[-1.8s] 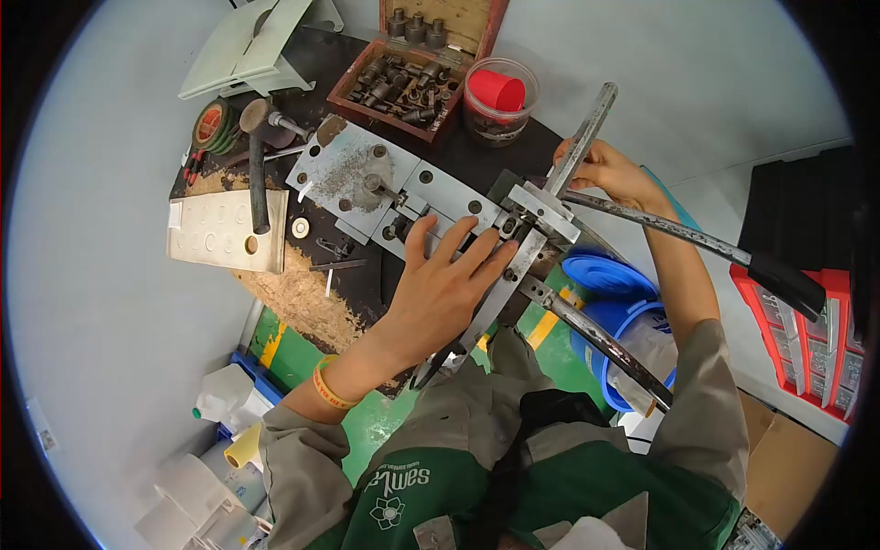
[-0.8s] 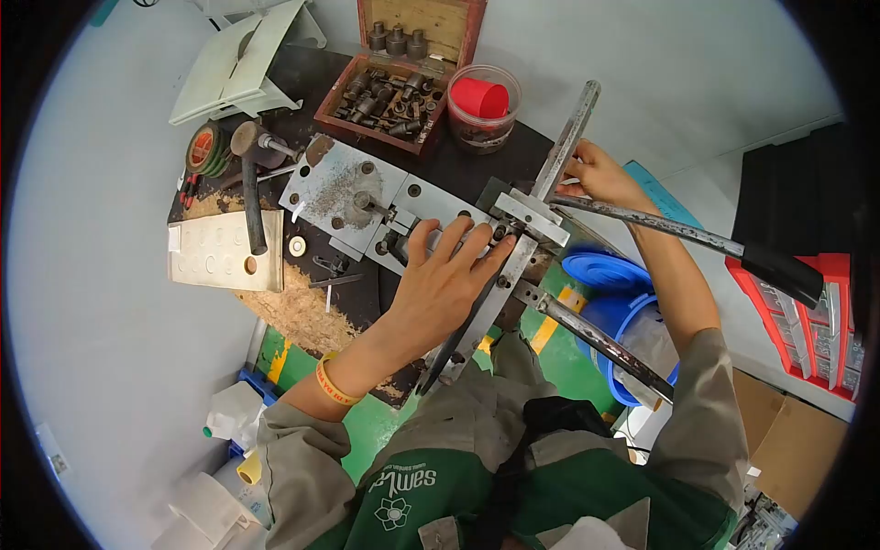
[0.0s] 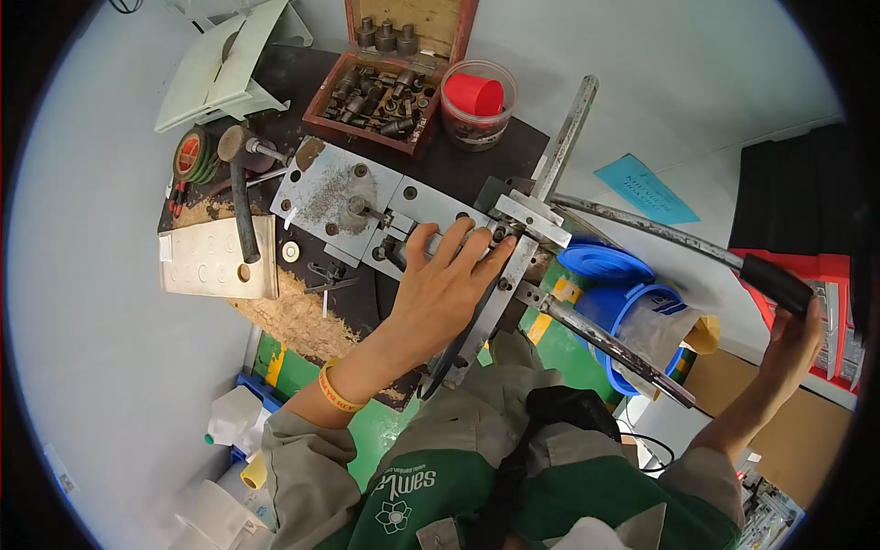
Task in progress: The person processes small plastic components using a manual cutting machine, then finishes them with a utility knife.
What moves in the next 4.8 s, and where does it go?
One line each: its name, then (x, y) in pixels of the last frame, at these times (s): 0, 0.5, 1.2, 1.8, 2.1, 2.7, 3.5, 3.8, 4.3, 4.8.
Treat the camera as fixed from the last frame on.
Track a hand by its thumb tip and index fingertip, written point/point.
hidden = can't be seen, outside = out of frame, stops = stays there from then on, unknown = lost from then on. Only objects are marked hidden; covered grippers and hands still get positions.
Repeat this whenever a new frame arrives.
metal lever with black grip: (694, 243) (661, 258) (656, 264) (659, 259) (660, 257) (654, 260) (657, 259) (653, 258) (636, 254) (637, 254)
long dark metal strip: (467, 326) (466, 332) (464, 340) (464, 343) (464, 344) (463, 344) (464, 343) (464, 345) (465, 312) (453, 306)
right hand: (819, 299)/(798, 283) (763, 319)/(748, 309) (742, 312)/(727, 308) (753, 314)/(738, 311) (750, 313)/(736, 311) (735, 310)/(720, 309) (739, 312)/(724, 309) (734, 309)/(717, 303) (683, 309)/(692, 315) (683, 308)/(691, 311)

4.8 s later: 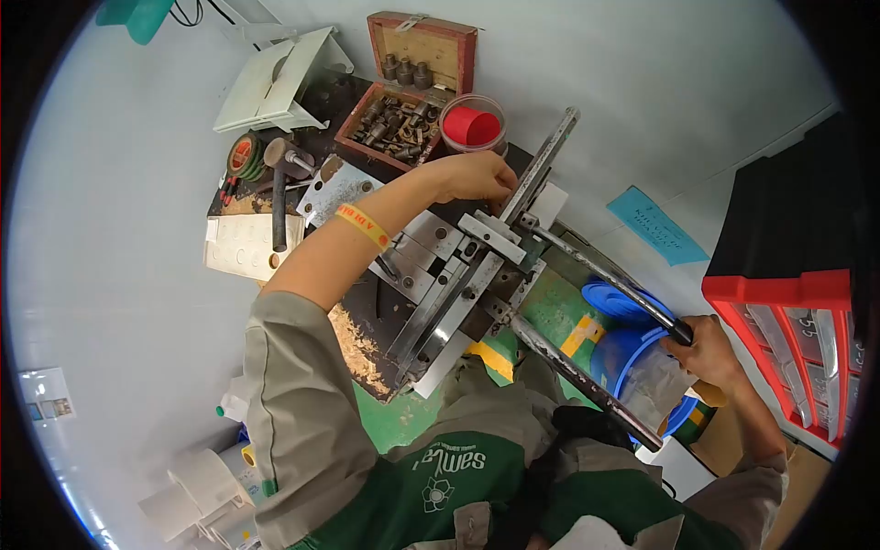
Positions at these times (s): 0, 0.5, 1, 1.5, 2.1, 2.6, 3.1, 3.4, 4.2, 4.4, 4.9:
long dark metal strip: (440, 311) (440, 311) (440, 311) (440, 311) (440, 311) (443, 343) (450, 350) (465, 345) (433, 373) (433, 372) hidden
short dark metal strip: hidden hidden hidden hidden (350, 173) (233, 490) (284, 507) (296, 504) (300, 489) (294, 458) (326, 274)
left hand: (510, 203)/(520, 206) (523, 222)/(517, 215) (524, 218)/(520, 209) (518, 214)/(517, 208) (363, 167)/(351, 148) (242, 491)/(240, 497) (279, 505)/(279, 508) (290, 500)/(290, 504) (298, 487)/(297, 480) (294, 461)/(293, 452) (321, 278)/(322, 269)
right hand: (666, 344)/(677, 350) (666, 345)/(678, 347) (666, 344)/(679, 348) (652, 338)/(662, 342) (599, 398)/(599, 391) (383, 435)/(393, 411) (392, 413)/(400, 409) (418, 395)/(426, 383) (414, 404)/(420, 404) (414, 401)/(420, 399) (616, 368)/(622, 364)

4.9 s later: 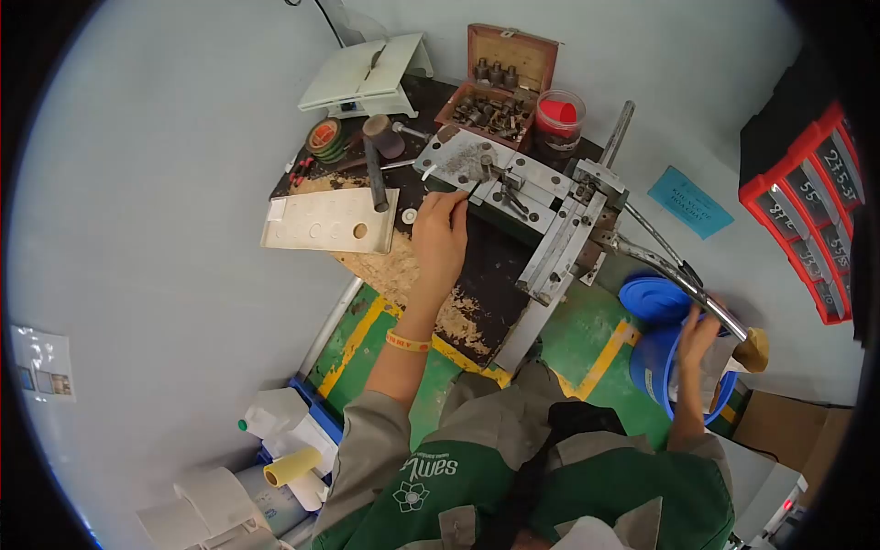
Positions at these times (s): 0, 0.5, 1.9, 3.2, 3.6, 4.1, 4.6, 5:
short dark metal strip: (467, 201) (477, 182) (480, 177) (482, 176) (481, 176) (482, 177) (481, 180) (477, 184)
left hand: (463, 204)/(464, 196) (472, 189)/(473, 182) (472, 182)/(473, 177) (476, 183)/(476, 180) stops
right hand: (688, 302)/(691, 298) (746, 270)/(724, 264) (729, 279)/(725, 305) (739, 266)/(726, 293) (731, 274)/(725, 303) (736, 268)/(725, 294) (741, 267)/(727, 294) (744, 260)/(732, 284)

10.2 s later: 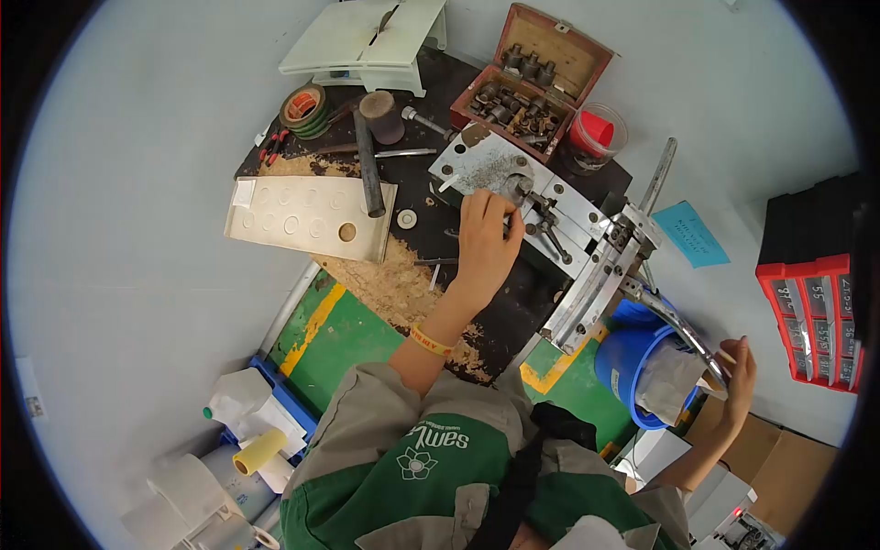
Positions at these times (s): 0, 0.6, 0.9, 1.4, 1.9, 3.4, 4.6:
short dark metal strip: (509, 217) (511, 214) (511, 212) (511, 212) (513, 209) (518, 185) (516, 184)
left hand: (516, 214)/(509, 212) (517, 210)/(511, 213) (515, 214)/(510, 212) (517, 212)/(512, 214) (520, 210)/(511, 198) (508, 199)/(540, 171) (508, 199)/(543, 168)

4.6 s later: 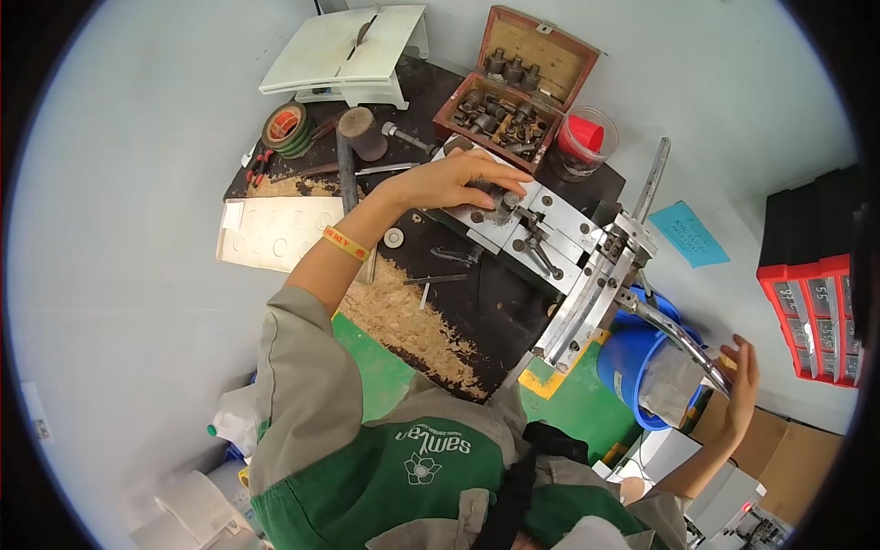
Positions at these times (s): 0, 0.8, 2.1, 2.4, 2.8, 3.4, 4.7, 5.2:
short dark metal strip: (500, 199) (501, 199) (502, 200) (500, 200) (500, 198) (498, 197) (427, 218) (434, 323)
left hand: (493, 216)/(529, 180) (494, 216)/(526, 179) (498, 222)/(527, 180) (498, 220)/(526, 180) (498, 221)/(519, 187) (501, 231)/(515, 198) (444, 238)/(447, 204) (457, 321)/(440, 292)

